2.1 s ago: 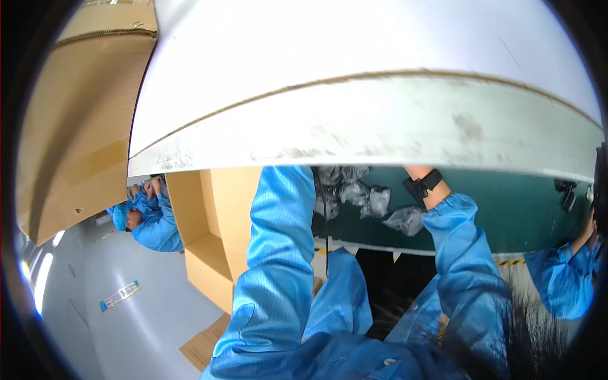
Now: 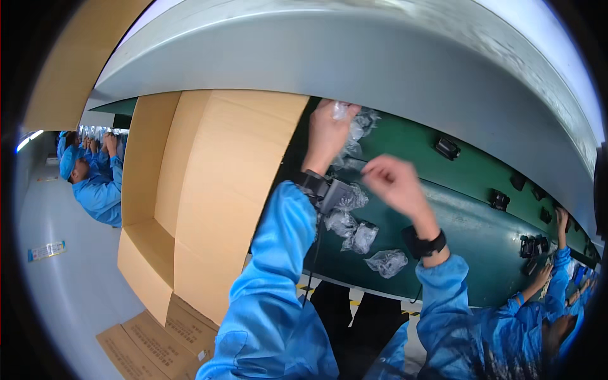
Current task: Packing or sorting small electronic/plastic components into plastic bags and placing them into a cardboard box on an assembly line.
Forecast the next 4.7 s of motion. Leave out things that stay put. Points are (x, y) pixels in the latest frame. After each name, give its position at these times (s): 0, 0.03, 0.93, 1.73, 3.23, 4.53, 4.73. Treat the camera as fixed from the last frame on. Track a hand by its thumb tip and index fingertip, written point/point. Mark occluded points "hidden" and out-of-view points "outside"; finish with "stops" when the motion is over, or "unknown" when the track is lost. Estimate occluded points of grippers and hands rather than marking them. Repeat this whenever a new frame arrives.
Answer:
bunch of empty clear plastic bags: (353, 125) (352, 129) (356, 132) (331, 227) (311, 185) (273, 246) (302, 229)
black part in clear bag: (351, 197) (351, 197) (351, 197) (351, 197) (351, 197) (351, 197) (301, 215)
left hand: (362, 107)/(361, 104) (355, 106)/(352, 103) (338, 117)/(337, 109) (313, 231)/(318, 225) (297, 144)/(305, 147) (283, 248)/(280, 237) (313, 229)/(302, 218)
right hand: (379, 174)/(379, 164) (358, 195)/(360, 182) (486, 137)/(489, 125) (367, 232)/(362, 223) (359, 114)/(356, 107) (366, 198)/(355, 178) (350, 239)/(356, 213)

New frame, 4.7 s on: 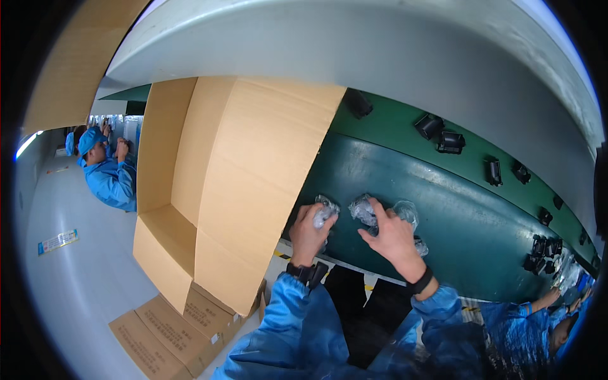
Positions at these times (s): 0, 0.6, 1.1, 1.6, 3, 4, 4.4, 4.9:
bunch of empty clear plastic bags: (320, 218) (362, 151) (348, 127) (350, 119) (383, 185) (353, 178) (332, 163) (349, 111)
black part in clear bag: (419, 247) (419, 247) (419, 247) (419, 247) (436, 192) (417, 196) (377, 128) (398, 82)
black part in clear bag: (386, 228) (386, 228) (386, 228) (386, 228) (398, 167) (366, 147) (350, 121) (350, 121)
black part in clear bag: (363, 210) (401, 131) (401, 132) (440, 141) hidden hidden hidden hidden
black part in clear bag: (327, 207) (343, 117) (359, 120) hidden hidden hidden hidden hidden
left hand: (332, 218)/(321, 207) (359, 152)/(363, 137) (356, 115)/(346, 111) (335, 99)/(336, 97) (390, 185)/(389, 173) (358, 156)/(350, 161) (321, 132)/(315, 132) (360, 125)/(349, 116)
right hand: (369, 229)/(375, 202) (415, 149)/(413, 143) (416, 124)/(420, 121) (453, 109)/(454, 105) (444, 187)/(429, 190) (421, 184)/(423, 182) (384, 118)/(383, 117) (404, 52)/(406, 45)

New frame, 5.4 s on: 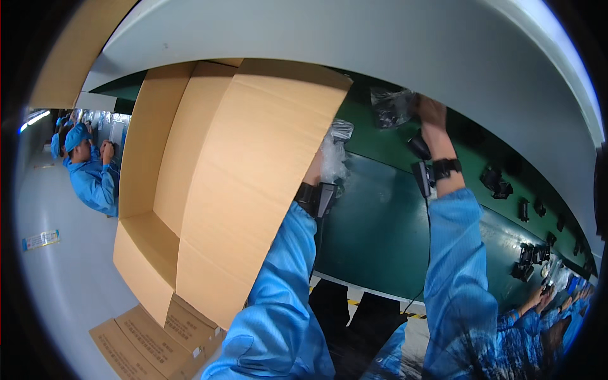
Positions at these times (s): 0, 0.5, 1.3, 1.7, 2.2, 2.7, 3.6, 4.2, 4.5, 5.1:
bunch of empty clear plastic bags: (333, 160) (323, 168) (327, 162) (331, 166) (336, 166) (332, 159) (324, 258) (354, 174) (359, 150) (390, 167)
black part in clear bag: (340, 130) (340, 130) (346, 124) (343, 125) (346, 129) (330, 121) hidden hidden hidden hidden
left hand: (328, 128)/(329, 134) (307, 134)/(289, 132) (331, 130)/(331, 126) (318, 131)/(330, 135) (325, 124)/(339, 133) (317, 122)/(327, 127) (326, 235)/(322, 230) (323, 129)/(353, 128) (342, 112)/(356, 117) (371, 115)/(370, 109)
right hand: (422, 100)/(427, 92) (393, 96)/(400, 85) (364, 134)/(371, 122) (365, 125)/(364, 126) (359, 119)/(360, 113) (355, 121)/(357, 119) (400, 78)/(398, 80) (393, 123)/(386, 119) (383, 119)/(376, 113) (442, 139)/(438, 137)

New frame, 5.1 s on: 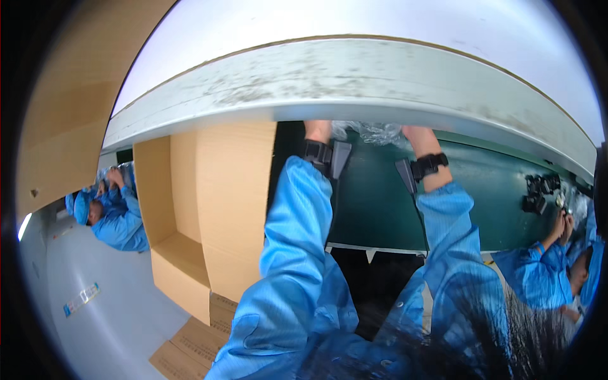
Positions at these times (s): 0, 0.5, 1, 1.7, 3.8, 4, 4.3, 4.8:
bunch of empty clear plastic bags: (366, 132) (315, 116) (385, 270) (383, 315) (235, 230) hidden hidden hidden
black trash bag: hidden hidden hidden hidden (196, 229) (197, 209) (192, 235) (145, 312)
left hand: (332, 92)/(331, 86) (321, 95)/(325, 87) (386, 286)/(393, 213) (396, 311)/(385, 301) (236, 239)/(233, 239) (236, 238)/(237, 237) (235, 255)/(233, 253) (218, 309)/(217, 306)
right hand: (410, 92)/(405, 91) (428, 245)/(424, 244) (455, 212)/(446, 205) (391, 323)/(382, 307) (237, 234)/(234, 230) (264, 205)/(262, 198) (248, 201)/(248, 193) (155, 321)/(145, 311)

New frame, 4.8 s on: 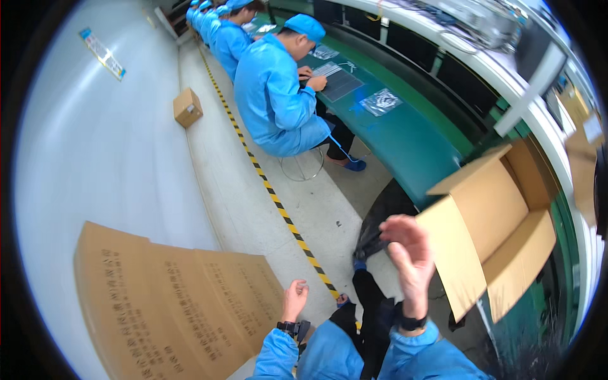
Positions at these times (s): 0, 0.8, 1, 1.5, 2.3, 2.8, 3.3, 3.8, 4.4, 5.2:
flat cardboard sheet: (489, 209) (489, 209) (489, 209) (486, 215) (504, 201) (519, 248) hidden hidden hidden hidden
bunch of bagged black parts: hidden hidden hidden hidden hidden hidden (472, 228) (472, 228) (472, 228) (448, 238)
left hand: (308, 286)/(305, 281) (467, 231)/(465, 225) (480, 225)/(475, 219) (440, 199)/(432, 191) (479, 161)/(468, 159) (462, 196)/(460, 193) (490, 227)/(485, 213) (442, 273)/(448, 262) (492, 239)/(493, 229) (445, 223)/(428, 205)

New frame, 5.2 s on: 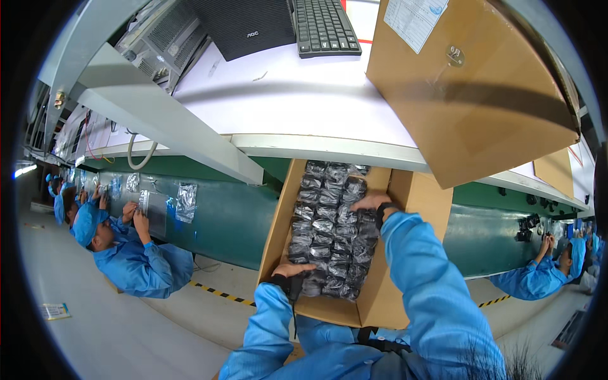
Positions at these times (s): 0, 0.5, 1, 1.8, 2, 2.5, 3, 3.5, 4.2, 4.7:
bunch of bagged black parts: (333, 266) (333, 274) (326, 272) (373, 267) (464, 261) (440, 233) (460, 221) stops
bunch of bagged black parts: (325, 204) (325, 204) (325, 204) (325, 204) (325, 204) (325, 204) (325, 204) (329, 218) (349, 250) (473, 251)
left hand: (313, 267)/(293, 255) (322, 259)/(326, 266) (321, 264)/(322, 270) (384, 274)/(373, 258) (465, 267)/(455, 247) (444, 234)/(432, 215) (339, 222)/(325, 216) (337, 253)/(306, 226) (335, 245)/(325, 227) (458, 250)/(466, 221)
right hand: (350, 209)/(364, 202) (335, 247)/(351, 244) (336, 255)/(345, 250) (396, 266)/(390, 263) (476, 261)/(468, 256) (456, 227)/(446, 226) (427, 247)/(424, 230) (328, 197)/(339, 168) (345, 221)/(341, 219) (473, 226)/(464, 215)

